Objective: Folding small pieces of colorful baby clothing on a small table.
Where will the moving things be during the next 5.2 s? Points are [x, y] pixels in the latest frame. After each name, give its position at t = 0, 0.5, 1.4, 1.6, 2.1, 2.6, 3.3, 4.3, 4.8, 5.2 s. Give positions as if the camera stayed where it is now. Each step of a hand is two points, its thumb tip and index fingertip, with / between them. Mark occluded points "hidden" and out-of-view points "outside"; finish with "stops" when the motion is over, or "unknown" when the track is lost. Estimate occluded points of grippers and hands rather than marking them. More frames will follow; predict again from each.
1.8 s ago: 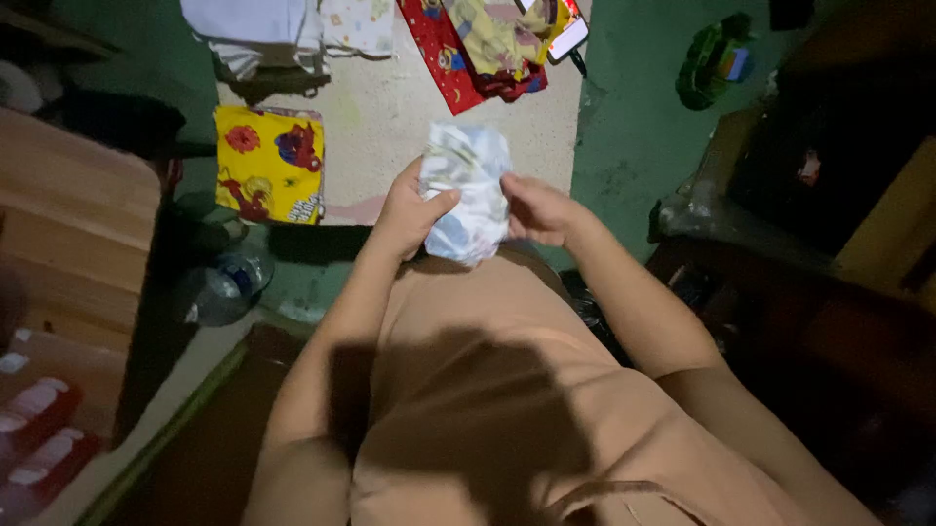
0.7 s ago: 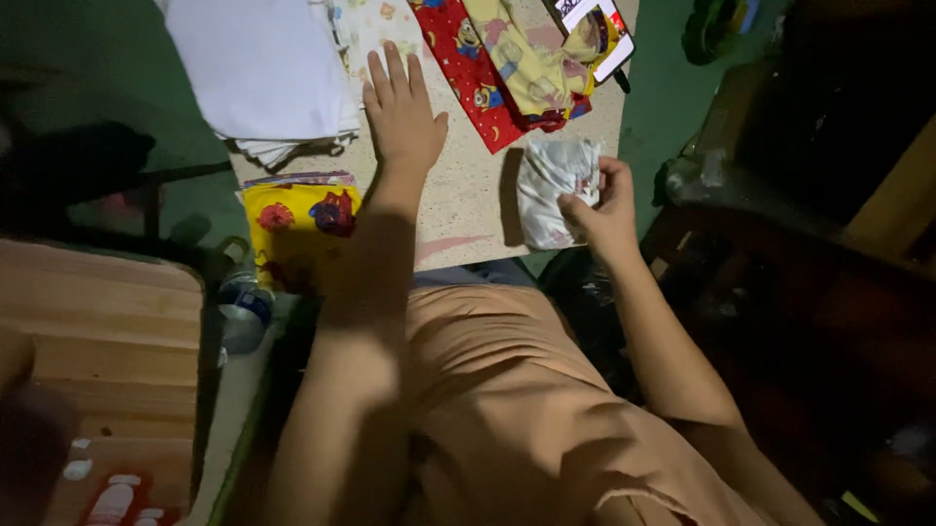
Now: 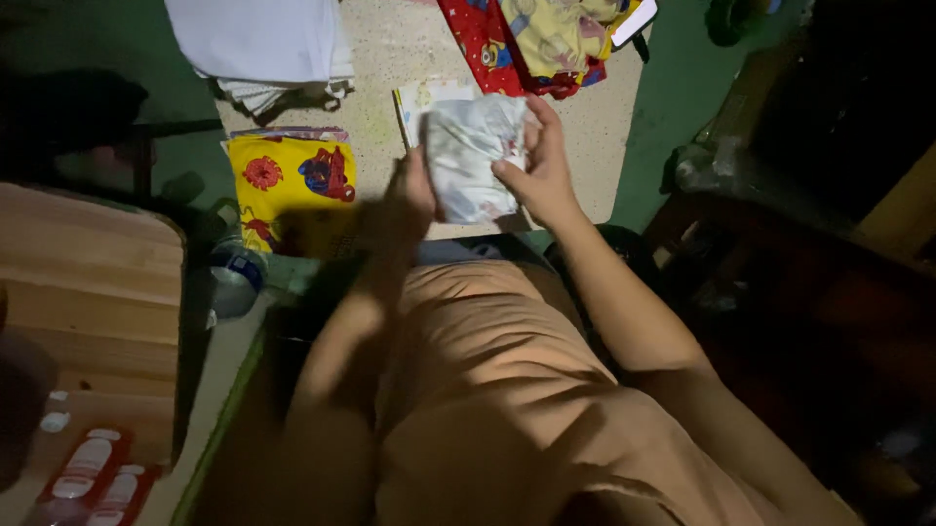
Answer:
white superhero-print baby garment: [474, 158] [444, 133] [451, 124] [498, 126] [456, 175] [463, 145] [476, 133] [461, 128] [428, 58] [403, 61]
left hand: [421, 158]/[439, 151] [429, 154]/[403, 136] [450, 172]/[419, 143] [451, 191]/[421, 162] [441, 209]/[441, 185] [449, 158]/[432, 137] [477, 148]/[466, 93] [466, 157]/[446, 103] [449, 215]/[437, 182] [445, 212]/[432, 177]
right hand: [495, 166]/[529, 96] [471, 133]/[500, 71] [473, 146]/[488, 123] [505, 170]/[525, 144] [504, 196]/[520, 157] [489, 163]/[493, 134] [487, 154]/[500, 138] [475, 133]/[486, 124] [451, 43]/[465, 35] [521, 49]/[560, 4]

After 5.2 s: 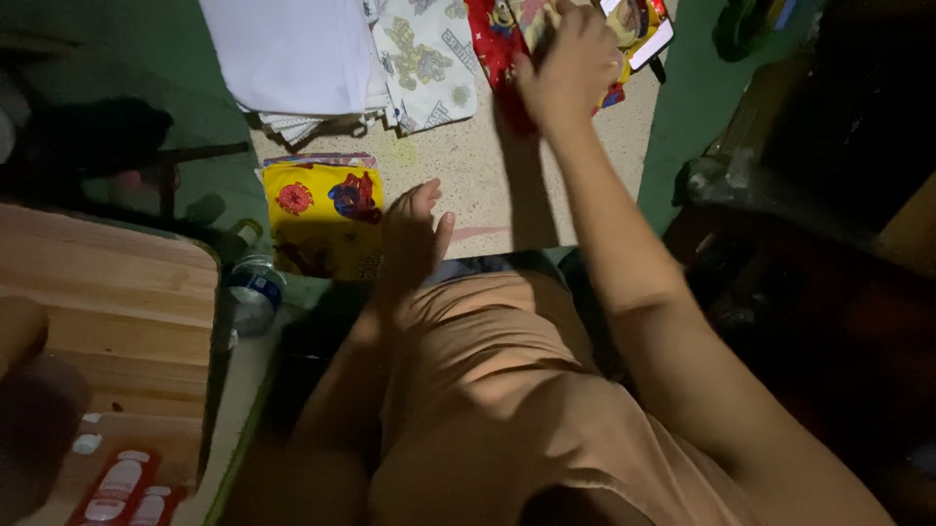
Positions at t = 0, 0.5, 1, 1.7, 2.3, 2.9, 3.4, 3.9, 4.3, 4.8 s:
red Minion-print baby shorts: [499, 56] [558, 99] [527, 154] [472, 375] [542, 362] [706, 433] [692, 503] [559, 500] outside [463, 460]
pale yellow printed baby garment: [553, 32] [629, 16] [566, 58] [557, 42] [484, 48] stops
left hand: [449, 217]/[436, 183] [451, 213]/[436, 183] [516, 145]/[503, 142] [414, 363]/[426, 361] [465, 319]/[476, 326] [517, 321]/[508, 321] [614, 396]/[600, 367] [452, 364]/[442, 352] [466, 391]/[450, 365] [394, 363]/[382, 355]
right hand: [522, 57]/[559, 12] [649, 16]/[647, 20] [596, 104]/[600, 100] [615, 68]/[615, 81] [563, 288]/[548, 263] [683, 311]/[662, 292] [675, 440]/[664, 364] [653, 350]/[654, 325] [558, 393]/[551, 377] [553, 343]/[559, 318]

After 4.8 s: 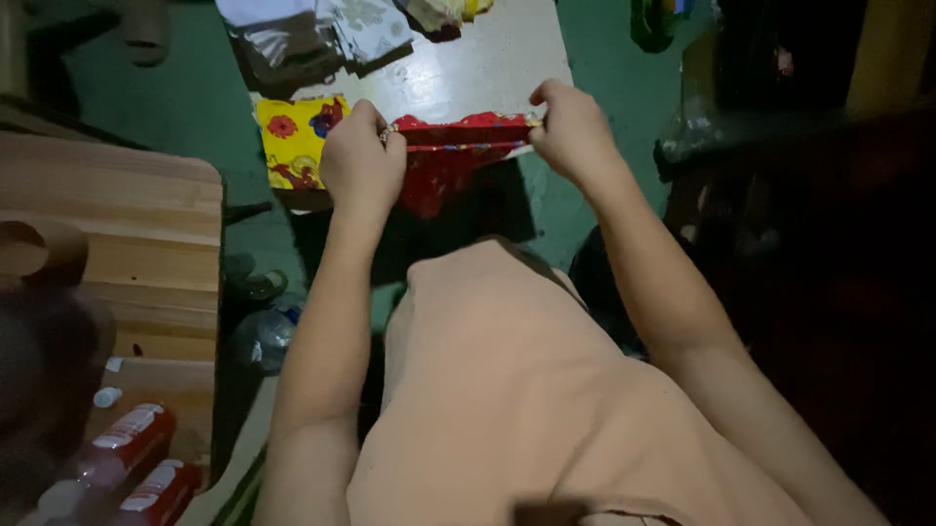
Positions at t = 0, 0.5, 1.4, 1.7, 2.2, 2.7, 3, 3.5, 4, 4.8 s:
red Minion-print baby shorts: [456, 153] [476, 163] [491, 229] [517, 242] [597, 165] [572, 148] [550, 99] [545, 107] [537, 96] [542, 95]
left hand: [392, 134]/[381, 131] [377, 151]/[374, 134] [421, 249]/[427, 231] [477, 274]/[481, 264] [542, 203]/[531, 196] [522, 116]/[506, 127] [517, 64]/[490, 46] [534, 138]/[512, 97] [556, 115]/[535, 85] [544, 112]/[537, 79]
right hand: [538, 131]/[538, 100] [571, 131]/[574, 114] [567, 237]/[560, 223] [582, 271]/[563, 249] [665, 162]/[654, 151] [630, 121]/[623, 122] [594, 66]/[605, 34] [572, 111]/[564, 64] [569, 101]/[557, 69] [559, 104]/[559, 57]

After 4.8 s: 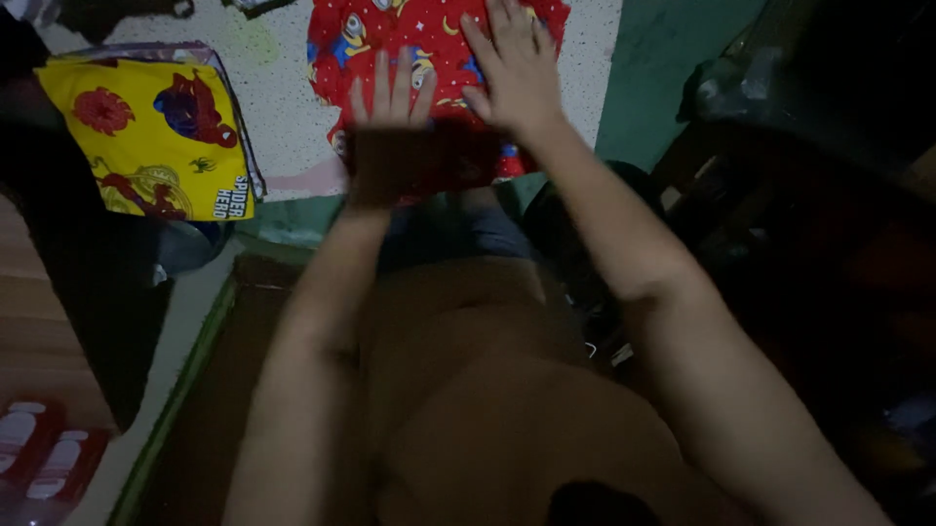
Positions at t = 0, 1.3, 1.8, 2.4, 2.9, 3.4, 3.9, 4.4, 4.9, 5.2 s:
red Minion-print baby shorts: [439, 85] [415, 139] [411, 161] [423, 149] [440, 131] [439, 120] [438, 107] stops
left hand: [440, 115]/[426, 70] [345, 230]/[335, 221] [350, 271]/[346, 247] [335, 234]/[327, 237] [347, 100]/[343, 104] [354, 37]/[348, 34] [350, 33]/[321, 18] [331, 79]/[325, 73] [360, 45]/[330, 27] [344, 22]/[330, 22]
right hand: [469, 90]/[472, 16] [512, 184]/[521, 187] [510, 196]/[513, 198] [518, 206]/[525, 200] [526, 177]/[532, 147] [529, 111]/[533, 108] [516, 140]/[537, 118] [512, 162]/[519, 143] [514, 125]/[526, 117] [526, 119]/[531, 120]

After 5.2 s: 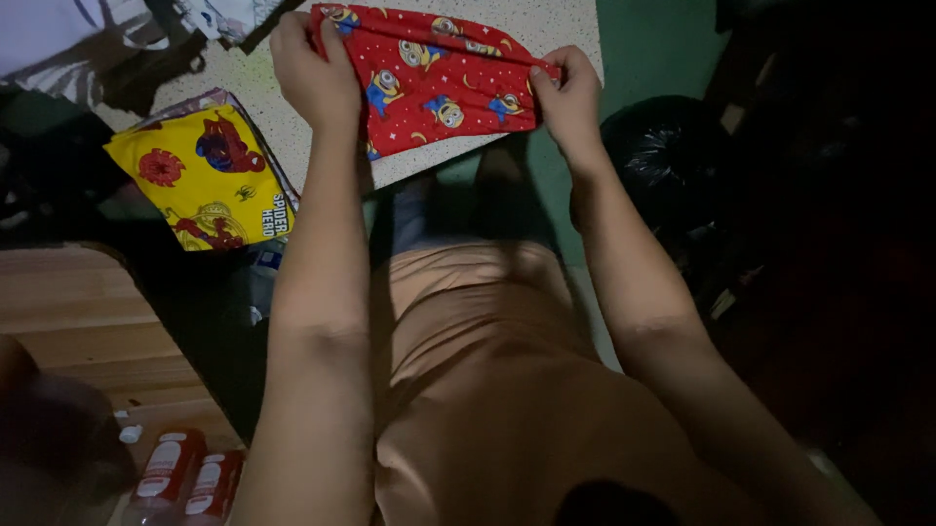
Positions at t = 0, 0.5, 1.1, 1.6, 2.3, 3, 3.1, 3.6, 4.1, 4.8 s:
red Minion-print baby shorts: [436, 79] [437, 76] [428, 86] [424, 99] [447, 95] [454, 99] [448, 110] [431, 109] [448, 89] [432, 91]
left hand: [328, 20]/[315, 25] [341, 26]/[303, 16] [396, 118]/[370, 38] [412, 142]/[379, 87] [375, 162]/[380, 123] [405, 166]/[388, 163] [408, 181]/[389, 162] [387, 175]/[362, 167] [369, 121]/[350, 118] [388, 118]/[371, 110]
right hand: [537, 68]/[543, 67] [536, 43]/[567, 22] [478, 101]/[489, 27] [453, 102]/[436, 48] [463, 95]/[427, 56] [476, 177]/[483, 157] [490, 185]/[497, 164] [489, 43]/[522, 5] [538, 47]/[545, 41] [505, 86]/[520, 67]

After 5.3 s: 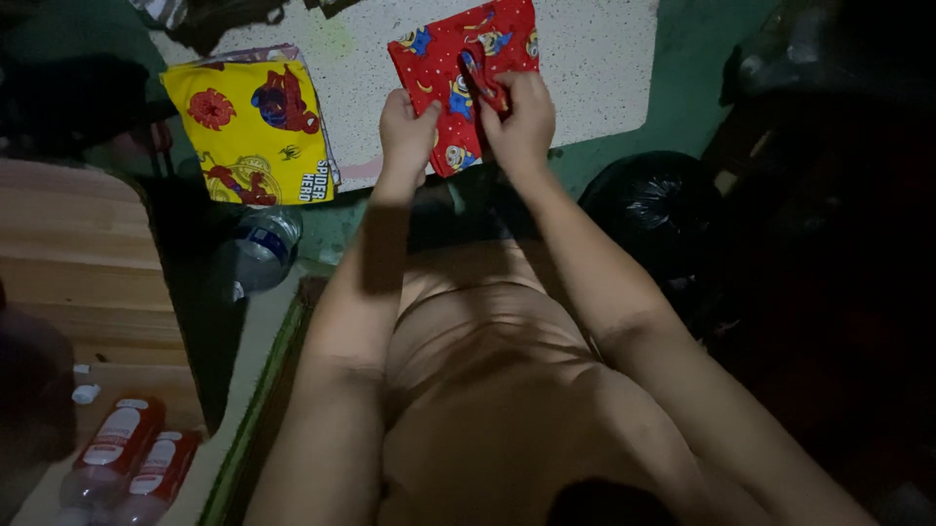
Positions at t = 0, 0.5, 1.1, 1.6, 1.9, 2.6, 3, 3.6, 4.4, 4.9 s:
red Minion-print baby shorts: [465, 80] [438, 113] [468, 94] [479, 94] [485, 95] [487, 99] [480, 102] [450, 124] [461, 165] [491, 136]
left hand: [436, 101]/[427, 91] [434, 153]/[435, 138] [462, 129]/[445, 91] [452, 128]/[459, 99] [461, 94]/[462, 77] [475, 146]/[478, 74] [457, 120]/[457, 91] [353, 126]/[466, 73] [441, 169]/[452, 142] [457, 154]/[462, 128]
right hand: [485, 100]/[498, 79] [483, 161]/[459, 122] [499, 138]/[498, 124] [507, 128]/[507, 115] [515, 123]/[525, 93] [492, 156]/[487, 102] [507, 120]/[503, 95] [509, 140]/[484, 122] [533, 184]/[483, 135] [521, 144]/[508, 115]

